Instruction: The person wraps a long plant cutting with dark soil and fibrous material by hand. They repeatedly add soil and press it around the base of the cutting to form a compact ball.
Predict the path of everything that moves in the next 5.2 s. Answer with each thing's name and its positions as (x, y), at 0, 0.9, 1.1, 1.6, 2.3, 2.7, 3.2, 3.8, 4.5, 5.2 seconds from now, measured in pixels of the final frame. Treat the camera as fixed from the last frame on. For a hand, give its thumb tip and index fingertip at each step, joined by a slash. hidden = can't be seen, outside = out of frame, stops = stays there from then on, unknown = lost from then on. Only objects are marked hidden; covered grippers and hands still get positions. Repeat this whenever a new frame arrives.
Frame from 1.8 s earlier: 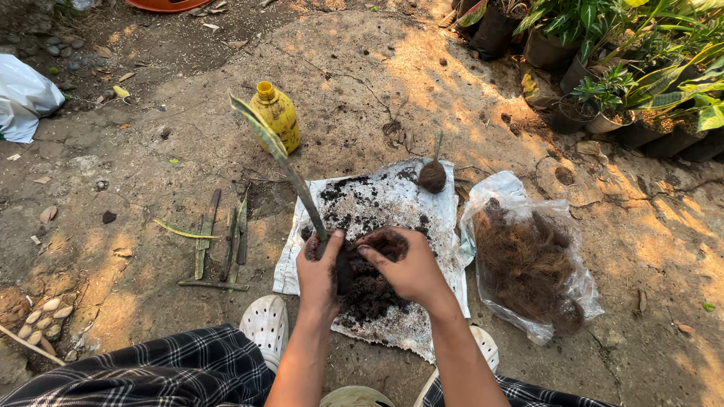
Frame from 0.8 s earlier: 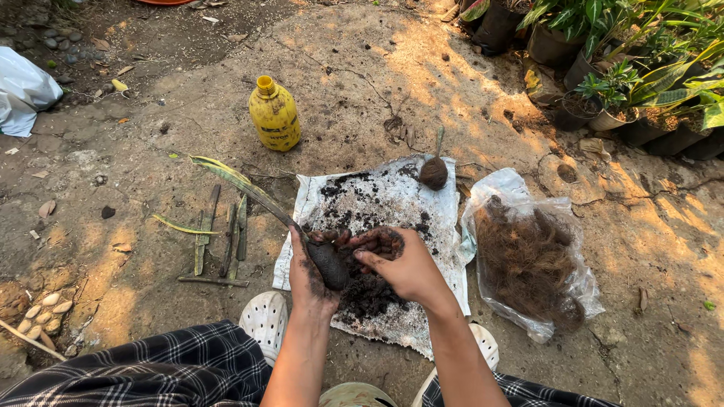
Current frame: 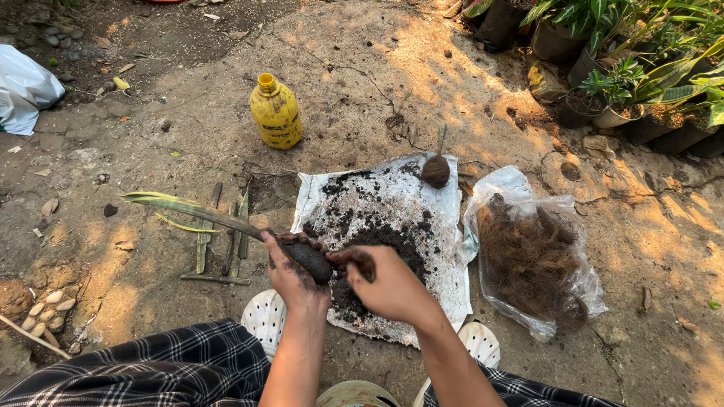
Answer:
long snake plant cutting with soil ball: (243, 227) (347, 182) (347, 176) (359, 174) (409, 159) (378, 158) (360, 163) (392, 158) (394, 147) (376, 156)
left hand: (260, 237)/(290, 241) (357, 239)/(364, 227) (347, 235)/(364, 230) (355, 242)/(374, 233) (387, 236)/(398, 226) (372, 233)/(384, 225) (350, 228)/(364, 209) (377, 230)/(395, 225) (368, 243)/(385, 222) (365, 238)/(379, 220)
right hand: (349, 274)/(333, 261) (382, 228)/(355, 236) (379, 236)/(351, 242) (382, 237)/(359, 247) (419, 226)/(387, 236) (386, 226)/(368, 231) (379, 227)/(353, 229) (407, 228)/(379, 233) (407, 230)/(375, 228) (384, 233)/(371, 237)

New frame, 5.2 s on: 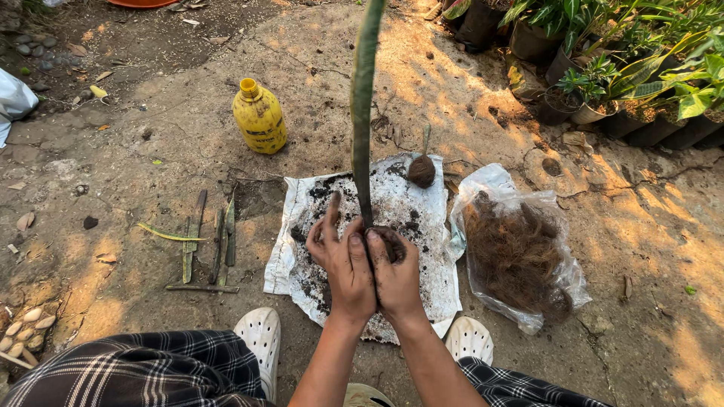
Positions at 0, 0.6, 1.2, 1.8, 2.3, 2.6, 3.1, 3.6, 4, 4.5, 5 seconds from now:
long snake plant cutting with soil ball: (361, 158) (367, 152) (322, 160) (339, 160) (300, 176) (313, 177) (344, 166) (345, 158) (313, 172) (355, 152) (364, 152)
left hand: (352, 240)/(366, 222) (359, 235)/(380, 227) (326, 234)/(348, 209) (361, 240)/(380, 227) (321, 228)/(353, 212) (332, 230)/(365, 215) (355, 235)/(374, 226) (372, 241)/(375, 217) (315, 225)/(360, 208) (355, 237)/(373, 226) (366, 239)/(374, 221)
right hand: (372, 235)/(358, 240) (391, 231)/(366, 240) (387, 227)/(358, 235) (378, 232)/(361, 237) (386, 234)/(350, 234) (389, 234)/(359, 229) (379, 234)/(359, 232) (411, 232)/(371, 237) (413, 224)/(362, 221) (390, 230)/(363, 233) (391, 231)/(369, 233)

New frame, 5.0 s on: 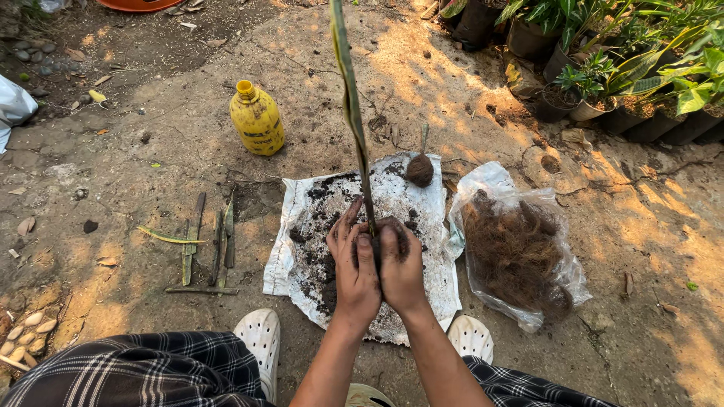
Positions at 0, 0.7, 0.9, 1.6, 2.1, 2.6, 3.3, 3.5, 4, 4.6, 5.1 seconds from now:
long snake plant cutting with soil ball: (362, 153) (347, 155) (354, 154) (345, 161) (349, 151) (339, 172) (358, 155) (365, 152) (318, 165) (319, 158) (346, 148)
left hand: (365, 240)/(373, 222) (353, 233)/(366, 222) (360, 242)/(378, 222) (350, 239)/(367, 221) (328, 233)/(360, 216) (362, 235)/(366, 219) (352, 234)/(380, 227) (364, 238)/(378, 225) (333, 224)/(354, 207) (332, 229)/(346, 217) (356, 231)/(374, 223)
right hand: (390, 231)/(368, 233) (384, 228)/(360, 232) (382, 229)/(361, 230) (401, 224)/(366, 231) (381, 232)/(356, 231) (373, 224)/(361, 230) (378, 229)/(361, 235) (401, 227)/(370, 232) (392, 222)/(351, 224) (399, 231)/(356, 216) (389, 230)/(359, 228)

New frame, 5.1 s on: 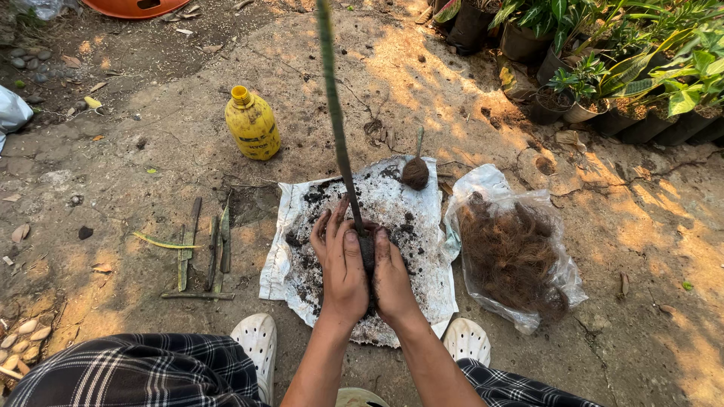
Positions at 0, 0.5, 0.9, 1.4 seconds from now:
long snake plant cutting with soil ball: (342, 153) (336, 157) (318, 166) (326, 172)
left hand: (352, 235)/(370, 226) (352, 238)/(370, 226) (334, 239)/(355, 220) (330, 239)/(343, 216)
right hand: (385, 233)/(355, 232) (394, 232)/(359, 229) (380, 232)/(349, 232) (359, 243)/(347, 237)

